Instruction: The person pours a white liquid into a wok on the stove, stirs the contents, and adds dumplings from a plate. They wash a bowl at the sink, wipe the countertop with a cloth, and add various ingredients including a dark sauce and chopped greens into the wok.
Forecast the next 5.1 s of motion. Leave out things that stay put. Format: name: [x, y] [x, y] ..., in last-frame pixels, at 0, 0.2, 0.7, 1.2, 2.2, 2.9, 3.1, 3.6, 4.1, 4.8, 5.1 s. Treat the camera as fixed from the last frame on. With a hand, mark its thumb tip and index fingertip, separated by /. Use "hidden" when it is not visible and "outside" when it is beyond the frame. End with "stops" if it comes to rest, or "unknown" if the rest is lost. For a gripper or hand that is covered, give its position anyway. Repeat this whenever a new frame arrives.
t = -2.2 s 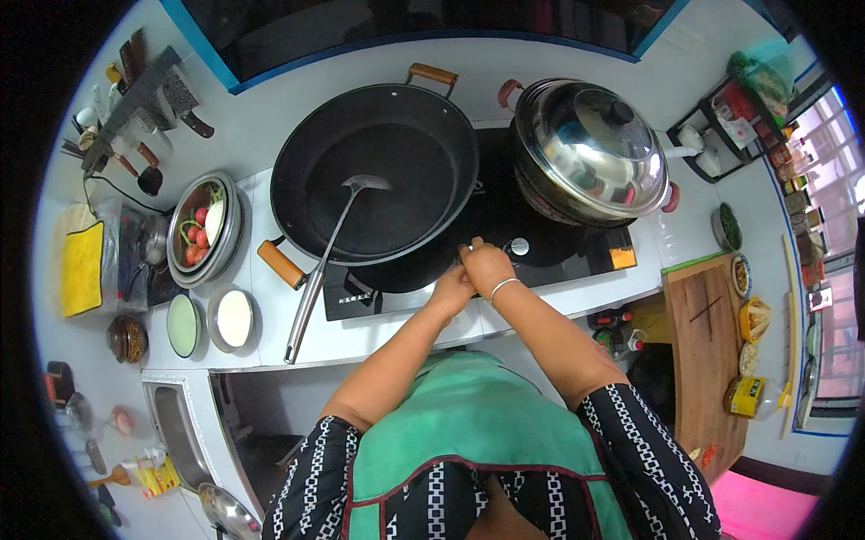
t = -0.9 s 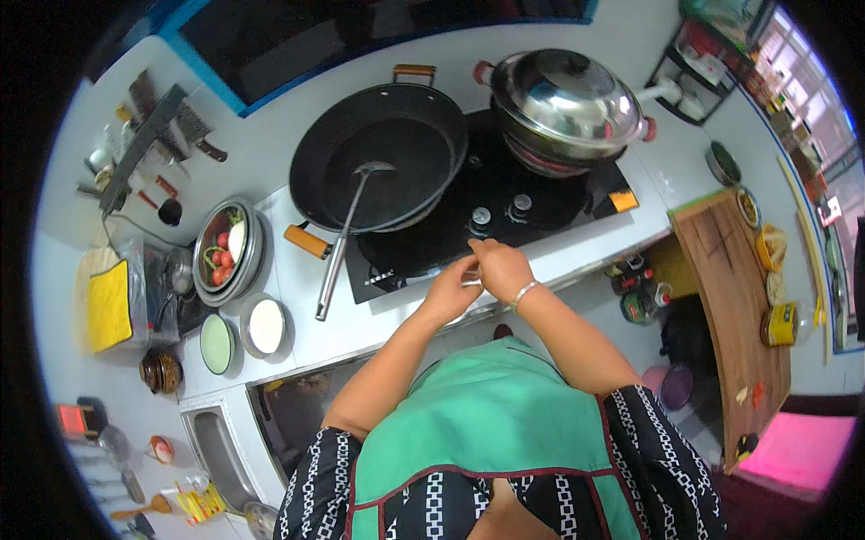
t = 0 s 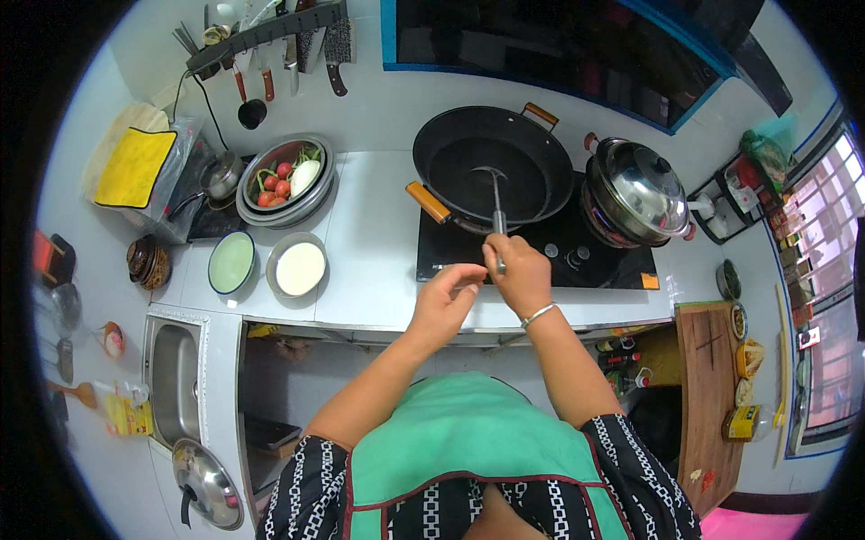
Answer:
long-handled steel ladle: [497, 213] [523, 189] [522, 207] [518, 189] [284, 240] [341, 152] [420, 85] [557, 136] [570, 181] stops
small steel bowl: [297, 267] [297, 267] [297, 267] [297, 267] [309, 273] [298, 229] [306, 181] [400, 123] [424, 110] [436, 112] [434, 118]
left hand: [473, 288]/[482, 272] [487, 278]/[494, 258] [527, 275]/[529, 245] [533, 260]/[534, 229] [289, 297]/[286, 292] [268, 255]/[284, 245] [257, 196]/[284, 190] [334, 125]/[370, 125] [366, 105]/[395, 108] [385, 108]/[407, 110] [383, 113]/[407, 117]
right hand: [490, 250]/[494, 247] [516, 251]/[517, 245] [527, 272]/[529, 258] [537, 246]/[538, 235] [329, 249]/[323, 251] [415, 187]/[392, 178] [537, 145]/[494, 125] [643, 198]/[611, 185] [623, 224]/[602, 219] [601, 216]/[590, 213] [596, 214]/[584, 213]

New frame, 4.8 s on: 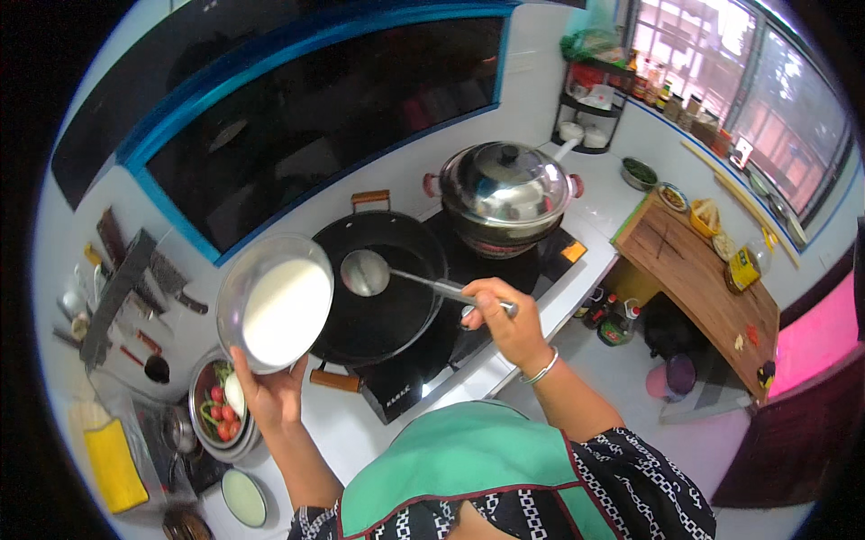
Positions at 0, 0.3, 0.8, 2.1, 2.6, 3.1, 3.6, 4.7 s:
long-handled steel ladle: [426, 282] [429, 283] [423, 286] [406, 255] [412, 279] [402, 285] [409, 273] [390, 276]
small steel bowl: [274, 302] [278, 305] [275, 308] [259, 332] [255, 350] [246, 347] [249, 341] [280, 295]
left hand: [232, 348]/[251, 323] [236, 350]/[257, 326] [237, 351]/[256, 330] [238, 372]/[252, 349] [246, 397]/[248, 370] [238, 388]/[249, 366] [240, 390]/[243, 368] [269, 328]/[278, 322]
right hand: [479, 295]/[468, 295] [473, 298]/[463, 299] [470, 300]/[460, 300] [452, 296]/[452, 277] [439, 289]/[443, 274] [418, 266]/[422, 266] [428, 243]/[426, 238] [408, 265]/[400, 267]

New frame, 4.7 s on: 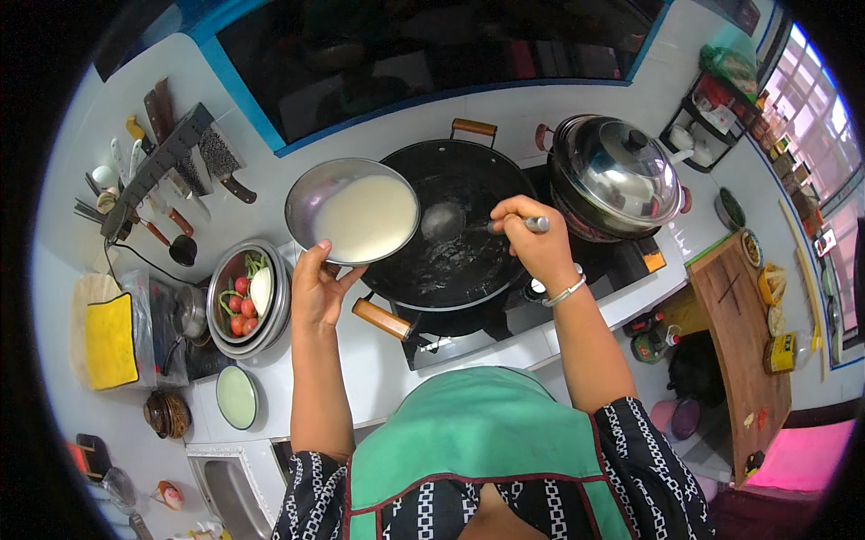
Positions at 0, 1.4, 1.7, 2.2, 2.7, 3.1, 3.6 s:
long-handled steel ladle: [484, 225] [510, 246] [486, 246] [505, 248] [518, 230] [517, 228] [497, 222]
small steel bowl: [351, 212] [357, 194] [360, 191] [359, 193] [360, 194] [363, 194] [366, 190]
left hand: [323, 242]/[335, 236] [331, 218]/[338, 217] [333, 216]/[340, 212] [332, 219]/[339, 214] [336, 218]/[342, 216] [338, 216]/[344, 216] [339, 211]/[345, 211]
right hand: [508, 220]/[498, 219] [548, 222]/[534, 222] [514, 233]/[502, 234] [544, 224]/[531, 226] [549, 212]/[537, 213] [546, 211]/[533, 211] [520, 214]/[508, 215]

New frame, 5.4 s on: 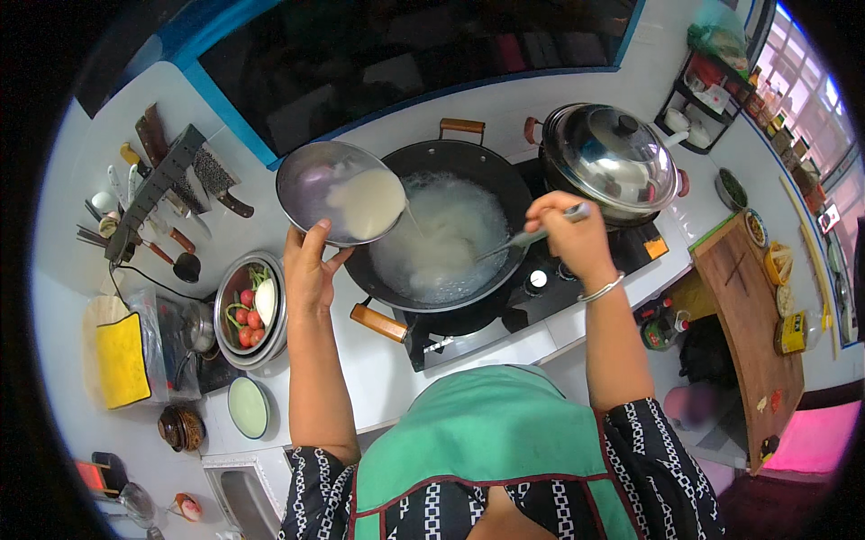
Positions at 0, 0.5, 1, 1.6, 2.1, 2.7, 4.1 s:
long-handled steel ladle: [507, 244] [512, 225] [500, 247] [505, 227] [528, 230] [484, 234] hidden
small steel bowl: [341, 193] [365, 187] [440, 196] [426, 202] [384, 204] [271, 318] [242, 387]
left hand: [324, 220]/[319, 209] [366, 230]/[328, 189] [405, 245]/[416, 175] [401, 249]/[402, 182] [366, 221]/[367, 219] [266, 353]/[275, 338] [253, 396]/[238, 396]
right hand: [544, 213]/[531, 217] [533, 205]/[523, 207] [521, 228]/[511, 232] [523, 215]/[514, 218] [552, 216]/[542, 216] [500, 212]/[493, 212] [270, 398]/[270, 405]

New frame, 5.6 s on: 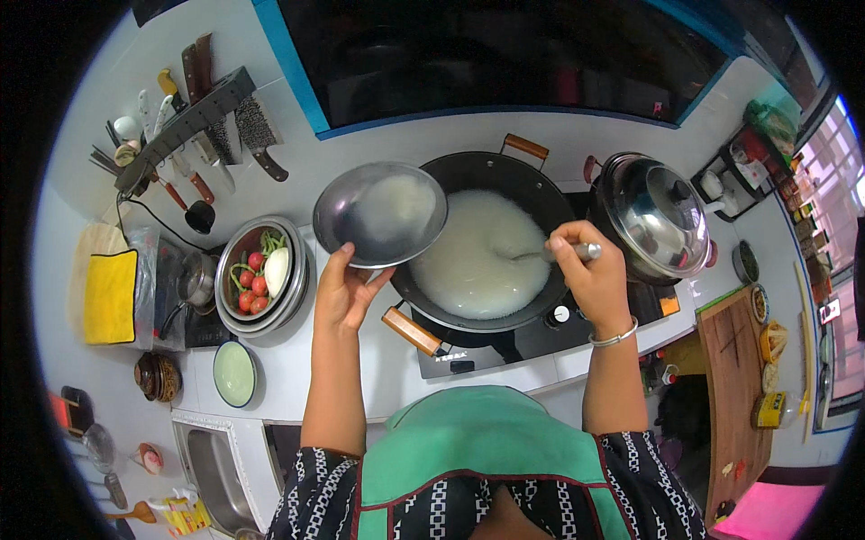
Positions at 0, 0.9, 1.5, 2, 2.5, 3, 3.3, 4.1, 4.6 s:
long-handled steel ladle: [532, 254] [556, 280] [542, 274] [516, 264] [520, 281] [466, 308] stops
small steel bowl: [380, 215] [441, 214] [464, 206] [429, 192] [334, 236] [365, 331] [368, 350] [289, 355] [289, 355]
left hand: [350, 242]/[362, 234] [406, 216]/[417, 220] [466, 257]/[445, 183] [432, 233]/[390, 184] [309, 276]/[317, 261] [347, 356]/[353, 350] [344, 374]/[349, 368] [328, 408]/[338, 408] [477, 402]/[482, 403]
right hand: [562, 246]/[560, 241] [584, 276]/[578, 274] [561, 280]/[558, 273] [542, 263]/[530, 258] [559, 269]/[544, 270] [457, 341]/[460, 331] [461, 406]/[482, 384] [405, 396]/[404, 395] [497, 409]/[497, 397]

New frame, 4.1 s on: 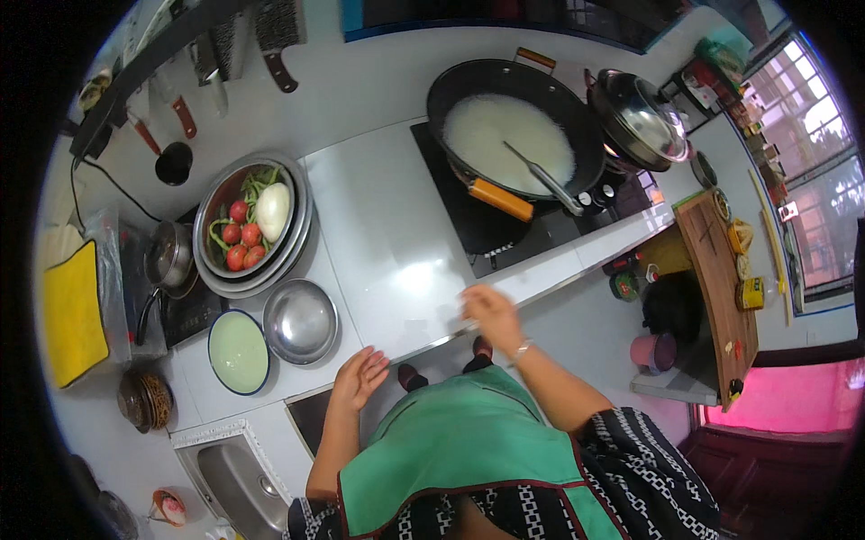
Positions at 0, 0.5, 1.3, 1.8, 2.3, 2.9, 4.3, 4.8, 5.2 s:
pair of dark chopsticks: [710, 239] [710, 239] [710, 239] [708, 234] [698, 231] [748, 291] [749, 264] [705, 186] [644, 119]
blue-rimmed plate of dumplings: [743, 266] [743, 266] [743, 266] [743, 266] [743, 266] [743, 266] [713, 252] [679, 176] [630, 113]
left hand: [363, 350]/[372, 349] [535, 293]/[537, 296] [690, 263]/[690, 263] [697, 236]/[700, 229] [689, 236]/[684, 230] [727, 272]/[724, 277] [694, 265]/[690, 261] [651, 211]/[640, 198] [580, 167]/[554, 154]
right hand: [468, 300]/[463, 300] [560, 292]/[556, 281] [704, 316]/[702, 314] [720, 279]/[718, 276] [713, 273]/[710, 271] [741, 289]/[739, 288] [745, 258]/[741, 264] [692, 180]/[687, 190] [627, 132]/[624, 125]

